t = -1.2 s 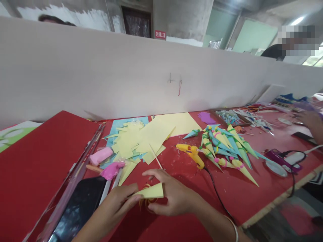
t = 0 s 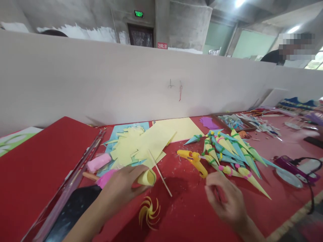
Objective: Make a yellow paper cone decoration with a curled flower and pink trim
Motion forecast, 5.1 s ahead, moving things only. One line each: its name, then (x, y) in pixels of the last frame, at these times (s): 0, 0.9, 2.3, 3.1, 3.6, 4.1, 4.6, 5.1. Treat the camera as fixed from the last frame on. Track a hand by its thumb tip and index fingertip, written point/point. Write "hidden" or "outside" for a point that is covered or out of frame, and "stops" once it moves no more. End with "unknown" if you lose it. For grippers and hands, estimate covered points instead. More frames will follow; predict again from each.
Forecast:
yellow paper cone: (146, 178) (144, 161) (151, 171) (150, 172) (150, 171) (149, 172) (151, 174) (150, 174)
yellow hot glue gun: (193, 159) (195, 146) (183, 169) (180, 168) (182, 168) (184, 166) (184, 167) (182, 170)
left hand: (145, 182)/(147, 177) (144, 164)/(147, 159) (153, 167)/(152, 171) (151, 166)/(148, 174) (150, 167)/(145, 174) (150, 171)/(145, 175) (149, 177)/(145, 183) (149, 177)/(148, 181)
right hand: (208, 186)/(206, 188) (199, 156)/(198, 152) (175, 182)/(176, 177) (176, 185)/(182, 186) (181, 184)/(182, 185) (187, 178)/(191, 184) (188, 176)/(189, 181) (179, 177)/(178, 176)

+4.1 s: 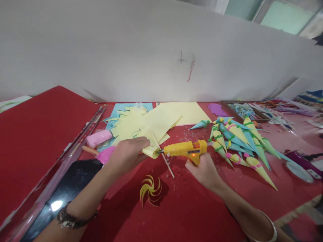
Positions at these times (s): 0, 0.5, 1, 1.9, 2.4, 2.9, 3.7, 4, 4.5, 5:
yellow paper cone: (150, 152) (151, 155) (151, 155) (149, 158) (149, 159) (150, 161) (151, 157) (150, 158) (151, 157) (143, 148)
yellow hot glue gun: (187, 149) (187, 151) (185, 153) (185, 154) (183, 156) (185, 156) (186, 156) (183, 159) (185, 152) (183, 151)
left hand: (151, 151)/(145, 155) (149, 157)/(145, 162) (150, 157)/(148, 161) (147, 160)/(143, 166) (147, 161)/(145, 168) (147, 164)/(143, 170) (149, 161)/(148, 165) (147, 159)/(145, 165) (148, 160)/(147, 165) (142, 151)/(139, 156)
right hand: (190, 162)/(194, 168) (191, 159)/(191, 165) (181, 160)/(180, 159) (190, 161)/(186, 159) (184, 161)/(185, 157) (189, 161)/(188, 159) (189, 162)/(188, 160) (187, 166)/(186, 163) (189, 160)/(186, 159) (188, 159)/(184, 161)

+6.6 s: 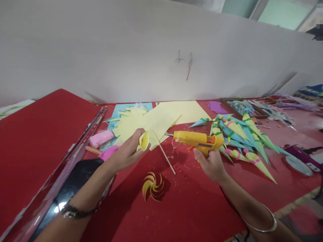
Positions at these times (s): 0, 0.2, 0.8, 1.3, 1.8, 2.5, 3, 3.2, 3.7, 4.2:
yellow paper cone: (144, 141) (146, 141) (146, 145) (151, 148) (152, 150) (152, 149) (153, 150) (153, 149) (149, 145) (143, 145)
yellow hot glue gun: (200, 141) (193, 144) (195, 144) (185, 149) (184, 150) (188, 147) (189, 149) (190, 148) (194, 139) (196, 141)
left hand: (148, 144)/(146, 143) (146, 144)/(145, 143) (149, 147)/(141, 149) (145, 144)/(142, 148) (141, 143)/(141, 149) (152, 150)/(142, 155) (153, 152)/(147, 155) (153, 152)/(146, 156) (151, 149)/(147, 153) (149, 148)/(137, 154)
right hand: (193, 149)/(195, 160) (188, 153)/(184, 156) (189, 154)/(190, 164) (178, 164)/(181, 164) (181, 165)/(184, 165) (192, 160)/(195, 164) (192, 157)/(193, 162) (192, 154)/(190, 152) (196, 145)/(194, 143) (203, 152)/(203, 146)

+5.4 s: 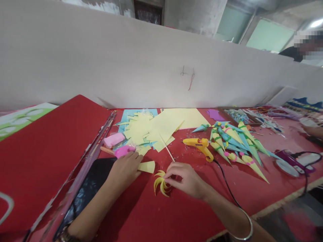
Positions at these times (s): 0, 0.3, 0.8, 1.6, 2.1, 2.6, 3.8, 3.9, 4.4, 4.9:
curled yellow paper flower: (162, 182) (162, 183) (162, 182) (161, 183) (162, 180) (159, 179) (160, 174) (158, 172) (160, 173) (162, 176)
left hand: (136, 166)/(140, 163) (132, 170)/(143, 157) (161, 198)/(165, 161) (162, 189)/(167, 184) (163, 193)/(172, 166) (165, 200)/(168, 163) (165, 180)/(165, 166) (164, 177)/(164, 163) (168, 180)/(168, 165) (173, 187)/(171, 175)
right hand: (165, 179)/(164, 183) (164, 179)/(164, 184) (167, 177)/(165, 180) (166, 194)/(165, 171) (166, 183)/(162, 176) (168, 184)/(161, 180) (167, 184)/(165, 168) (168, 180)/(167, 166) (169, 179)/(164, 180) (168, 183)/(166, 184)

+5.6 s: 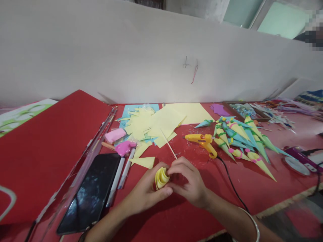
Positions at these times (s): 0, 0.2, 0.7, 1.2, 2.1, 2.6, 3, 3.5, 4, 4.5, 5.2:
curled yellow paper flower: (162, 178) (162, 179) (158, 181) (159, 181) (164, 180) (165, 181) (167, 176) (171, 168) (170, 166) (171, 166) (175, 159)
left hand: (172, 189)/(172, 179) (171, 187)/(172, 176) (174, 188)/(167, 183) (174, 184)/(169, 180) (166, 186)/(173, 163) (166, 186)/(169, 157) (169, 184)/(170, 160) (167, 170)/(166, 163) (166, 169)/(168, 163) (165, 170)/(166, 163) (144, 168)/(149, 166)
right hand: (167, 187)/(165, 176) (168, 189)/(163, 169) (166, 190)/(159, 180) (173, 184)/(162, 174) (160, 189)/(158, 177) (162, 186)/(158, 183) (166, 179)/(164, 176) (170, 171)/(170, 168) (168, 168)/(167, 165) (170, 169)/(170, 165) (172, 160)/(174, 158)

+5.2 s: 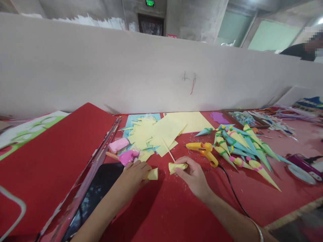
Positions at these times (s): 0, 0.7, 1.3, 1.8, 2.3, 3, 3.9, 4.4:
yellow paper cone: (151, 174) (161, 177) (160, 176) (160, 176) (160, 180) (160, 182) (162, 185) (160, 183)
curled yellow paper flower: (177, 167) (175, 172) (174, 172) (174, 174) (175, 174) (174, 177) (175, 182) (173, 181)
left hand: (147, 177)/(152, 175) (159, 182)/(164, 174) (155, 182)/(161, 173) (154, 181)/(161, 174) (156, 188)/(161, 178) (158, 187)/(162, 187) (163, 190)/(161, 193) (163, 190)/(163, 193)
right hand: (175, 169)/(176, 167) (173, 174)/(175, 170) (171, 176)/(168, 171) (171, 176)/(168, 173) (171, 178)/(167, 174) (169, 182)/(167, 177) (168, 188)/(167, 184) (173, 187)/(168, 177)

